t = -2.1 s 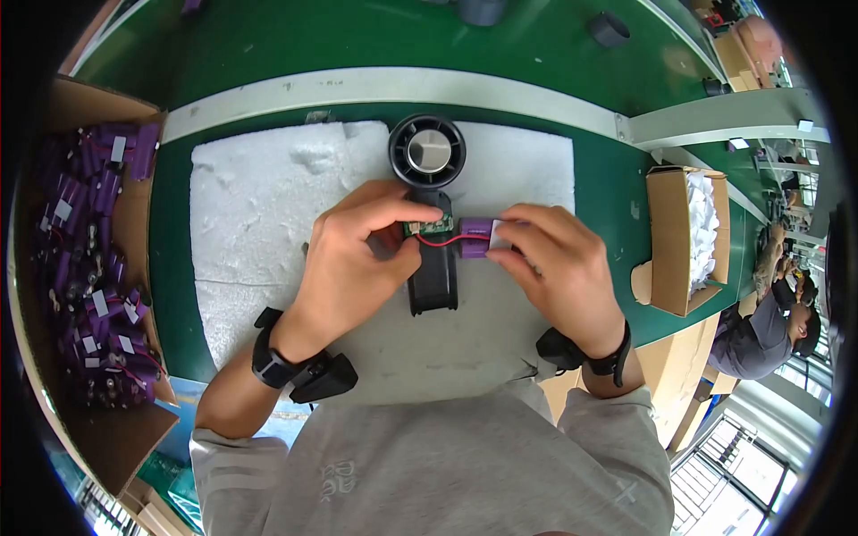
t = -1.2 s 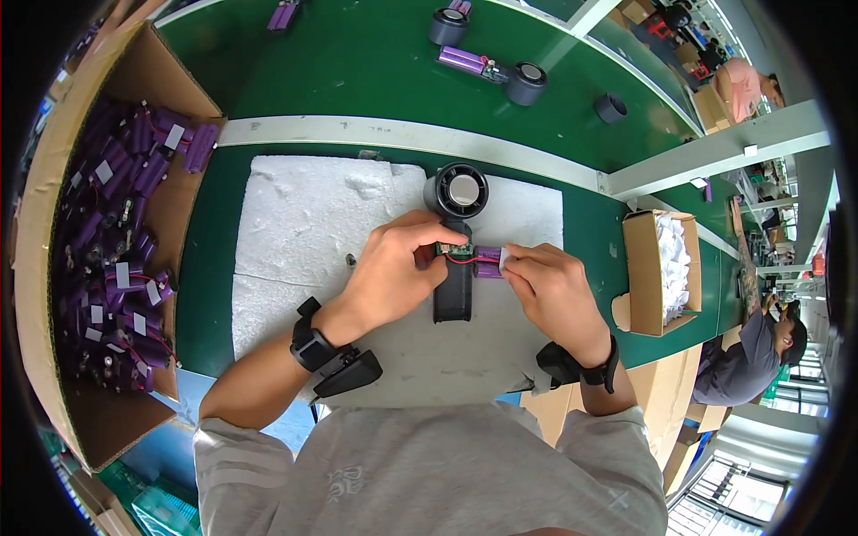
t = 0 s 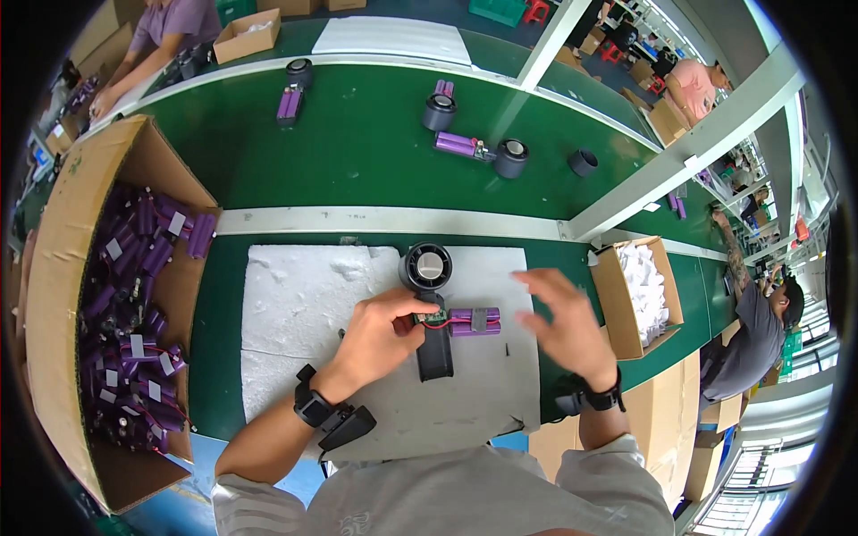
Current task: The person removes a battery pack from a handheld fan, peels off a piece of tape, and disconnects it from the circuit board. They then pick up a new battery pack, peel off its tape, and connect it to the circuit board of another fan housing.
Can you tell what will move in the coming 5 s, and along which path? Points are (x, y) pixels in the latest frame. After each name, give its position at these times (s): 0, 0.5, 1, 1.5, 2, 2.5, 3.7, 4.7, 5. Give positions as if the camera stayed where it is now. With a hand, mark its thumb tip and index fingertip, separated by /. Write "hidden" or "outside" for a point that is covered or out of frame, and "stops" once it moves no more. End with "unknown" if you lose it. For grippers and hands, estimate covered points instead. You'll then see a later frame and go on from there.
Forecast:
black handheld fan housing: (428, 291) (417, 285) (403, 288) (408, 290) (408, 304) (416, 289) (430, 302) (446, 266) (501, 122)
purple battery pack with wires: (475, 320) (468, 357) (465, 346) (443, 355) (430, 363) (433, 354) (436, 365) (449, 332) (495, 145)
left hand: (415, 330)/(433, 309) (412, 325)/(426, 302) (417, 327)/(425, 302) (420, 319)/(427, 300) (409, 334)/(424, 312) (408, 322)/(430, 299) (418, 347)/(429, 305) (424, 332)/(431, 288) (329, 246)/(313, 207)
right hand: (521, 316)/(517, 280) (460, 358)/(440, 319) (482, 388)/(437, 327) (455, 389)/(435, 325) (440, 389)/(429, 332) (445, 382)/(437, 342) (436, 377)/(441, 350) (440, 364)/(432, 311) (468, 228)/(479, 188)

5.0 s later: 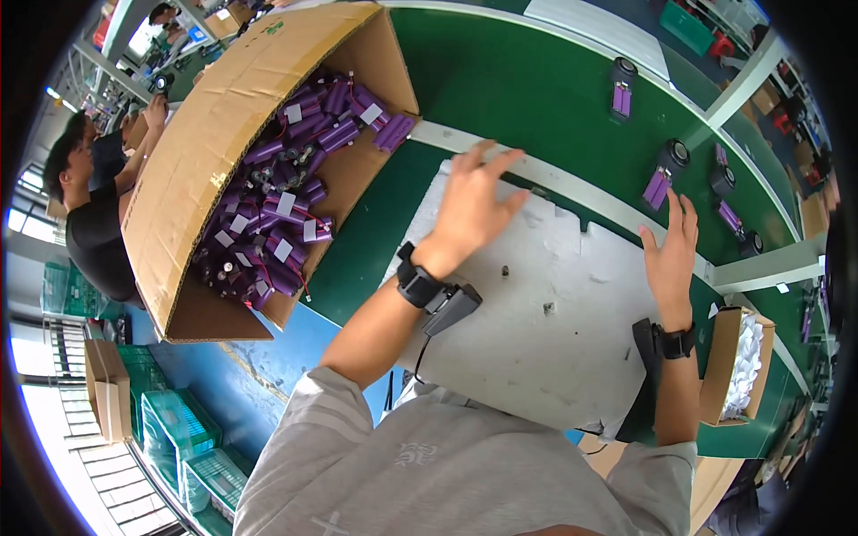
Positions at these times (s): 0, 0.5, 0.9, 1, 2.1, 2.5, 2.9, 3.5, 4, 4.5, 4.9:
purple battery pack with wires: (394, 131) (376, 128) (591, 268) (604, 286) (593, 301) (581, 306) (582, 304) (594, 296) stops
white tape backing paper: hidden hidden (582, 270) (598, 282) (590, 311) hidden hidden hidden hidden hidden hidden
left hand: (517, 191)/(516, 152) (374, 137)/(367, 123) (575, 241)/(578, 241) (585, 262)/(586, 264) (595, 294)/(590, 298) (593, 307)/(589, 306) (597, 308)/(592, 307) (605, 302)/(598, 303) stops
right hand: (637, 231)/(659, 200) (580, 302)/(579, 296) (599, 291)/(600, 272) (601, 290)/(605, 269) (575, 324)/(597, 311) (577, 330)/(589, 325) (582, 330)/(590, 323) (591, 325)/(597, 319) (598, 319)/(597, 310) (603, 314)/(600, 309) (604, 317)/(606, 320)

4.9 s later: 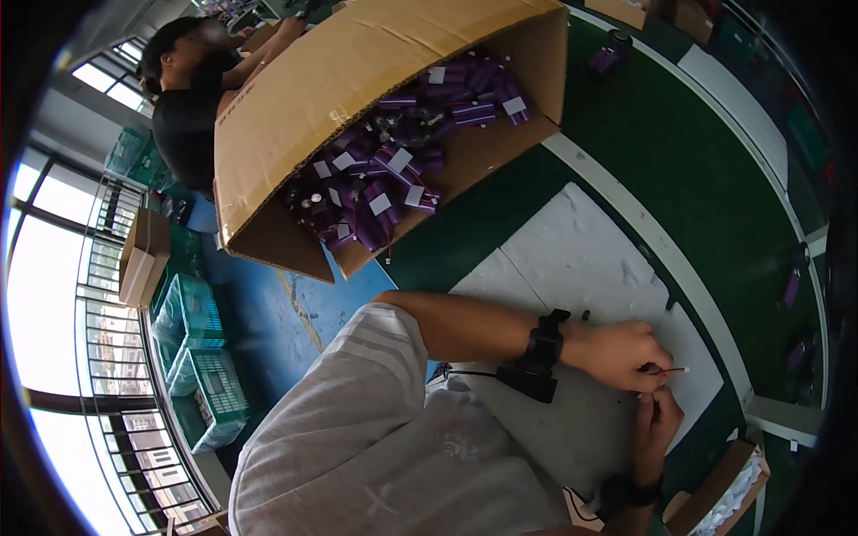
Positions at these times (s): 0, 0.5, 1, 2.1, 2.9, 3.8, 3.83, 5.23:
left hand: (656, 385)/(650, 376) (647, 356)/(642, 358) (647, 354)/(647, 356) (655, 363)/(665, 357) (655, 363)/(662, 359) (657, 353)/(664, 349) (657, 356)/(664, 351) (663, 340)/(666, 334)
right hand: (646, 392)/(646, 395) (654, 383)/(651, 389) (655, 378)/(656, 378) (652, 382)/(659, 371) (652, 381)/(657, 371) (657, 380)/(661, 372) (656, 382)/(660, 372) (687, 381)/(709, 354)

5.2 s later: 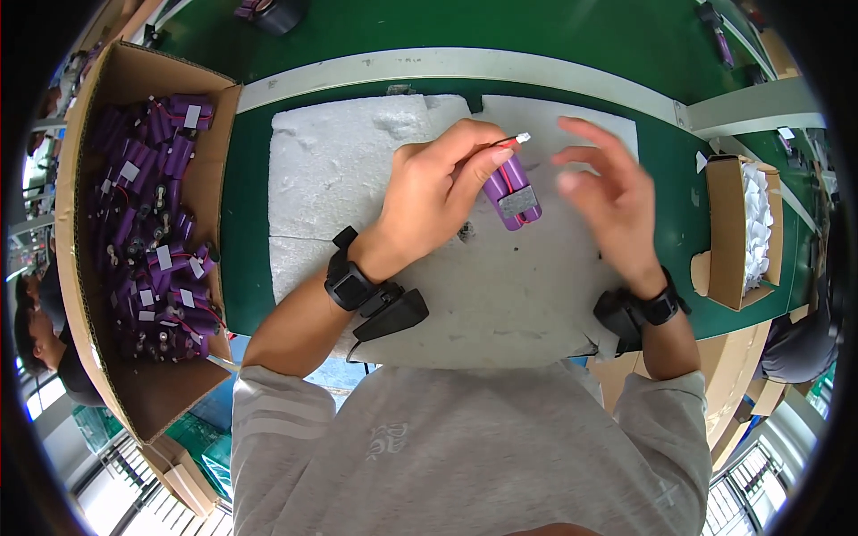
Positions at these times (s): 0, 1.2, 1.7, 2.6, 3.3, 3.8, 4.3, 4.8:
purple battery pack with wires: (511, 190) (510, 194) (511, 191) (514, 188) (513, 189) (522, 185) (527, 189) (537, 184)
left hand: (506, 154)/(504, 143) (494, 146)/(495, 141) (490, 148)/(493, 140) (483, 141)/(497, 140) (478, 137)/(492, 136) (488, 141)/(493, 128) (510, 155)/(512, 155) (520, 182)/(520, 170)
right hand: (588, 166)/(591, 117) (529, 225)/(522, 154) (526, 224)/(524, 156) (527, 224)/(525, 164) (528, 224)/(524, 168) (536, 216)/(529, 170) (549, 208)/(532, 177) (556, 201)/(544, 157)

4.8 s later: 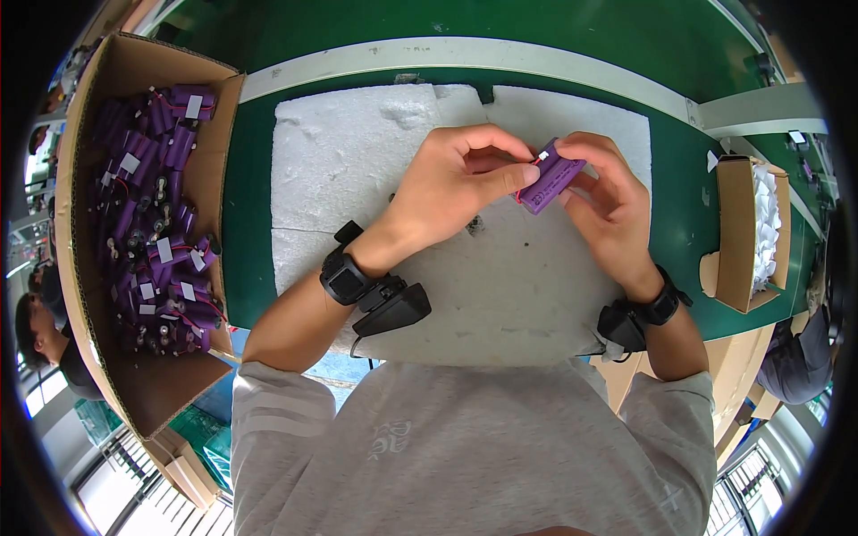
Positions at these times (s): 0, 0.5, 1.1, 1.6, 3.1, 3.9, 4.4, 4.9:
purple battery pack with wires: (550, 176) (544, 166) (535, 173) (533, 174) (525, 186) (533, 200) (545, 195) (541, 192)
left hand: (533, 173)/(532, 161) (515, 146)/(523, 138) (497, 124)/(502, 106) (493, 120)/(490, 102) (499, 136)/(495, 113) (503, 138)/(511, 119) (537, 172)/(539, 150) (527, 164)/(532, 155)
right hand: (568, 194)/(558, 148) (565, 193)/(560, 145) (558, 201)/(555, 164) (556, 204)/(554, 172) (541, 223)/(535, 164) (549, 231)/(532, 173) (560, 224)/(545, 165) (554, 224)/(540, 166)

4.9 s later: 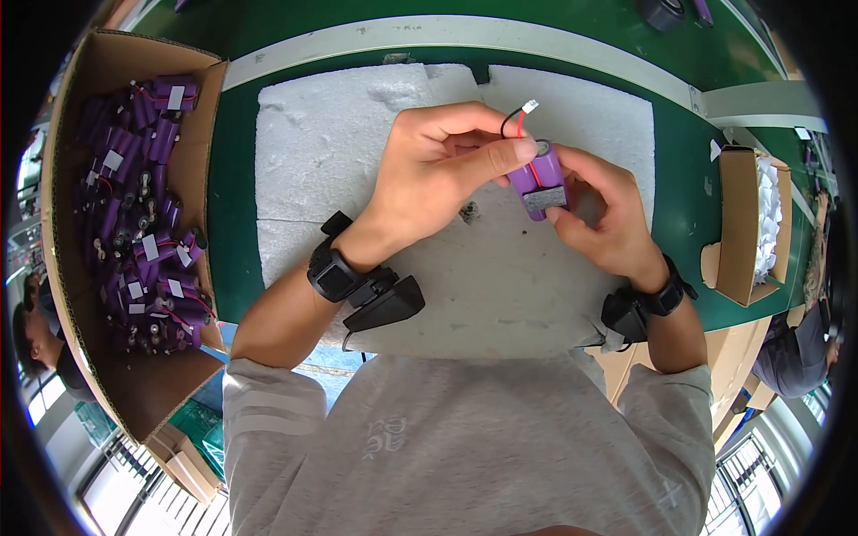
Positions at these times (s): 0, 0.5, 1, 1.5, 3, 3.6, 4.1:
purple battery pack with wires: (539, 180) (533, 164) stops
left hand: (525, 150)/(530, 140) (511, 129)/(515, 122) (506, 120)/(509, 117) (511, 128)/(512, 122) stops
right hand: (552, 212)/(538, 151) (555, 200)/(544, 133) (559, 197)/(546, 132) (553, 198)/(549, 129) (554, 191)/(548, 159) (555, 186)/(545, 151) (555, 190)/(545, 170)

